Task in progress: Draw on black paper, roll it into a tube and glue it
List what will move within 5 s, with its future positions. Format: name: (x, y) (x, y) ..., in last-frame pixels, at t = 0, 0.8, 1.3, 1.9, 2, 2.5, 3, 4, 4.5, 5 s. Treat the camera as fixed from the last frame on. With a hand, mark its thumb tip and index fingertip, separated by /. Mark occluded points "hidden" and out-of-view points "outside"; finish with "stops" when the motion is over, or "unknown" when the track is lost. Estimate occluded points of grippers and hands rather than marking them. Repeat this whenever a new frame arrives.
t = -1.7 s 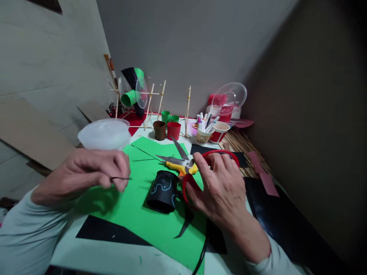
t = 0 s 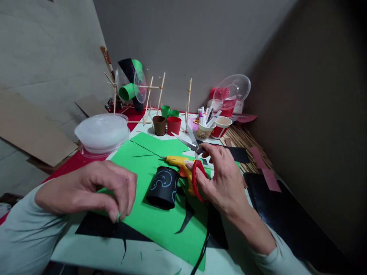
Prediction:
red-handled scissors: (199, 151) (180, 169) (181, 167) (184, 169) (189, 163) (195, 165) (194, 176) (182, 177) (182, 176) (184, 178)
black paper tube with blue drawing: (163, 187) (162, 187) (163, 187) (166, 191) (167, 186) (166, 181) (141, 172) (145, 175) (147, 173) hidden
left hand: (129, 212)/(122, 228) (160, 167)/(165, 173) (161, 169)/(165, 172) (164, 169)/(165, 171) (161, 162)/(166, 159) (167, 188)/(166, 146) (136, 160)/(147, 148) (141, 174)/(153, 152) (147, 170)/(155, 150) unknown
right hand: (195, 162)/(197, 148) (185, 183)/(177, 173) (186, 180)/(179, 169) (187, 179)/(180, 168) (188, 173)/(184, 163) (185, 172)/(188, 159) (177, 179)/(183, 174) (167, 189)/(174, 179) (168, 184)/(175, 180) (174, 182)/(186, 193)

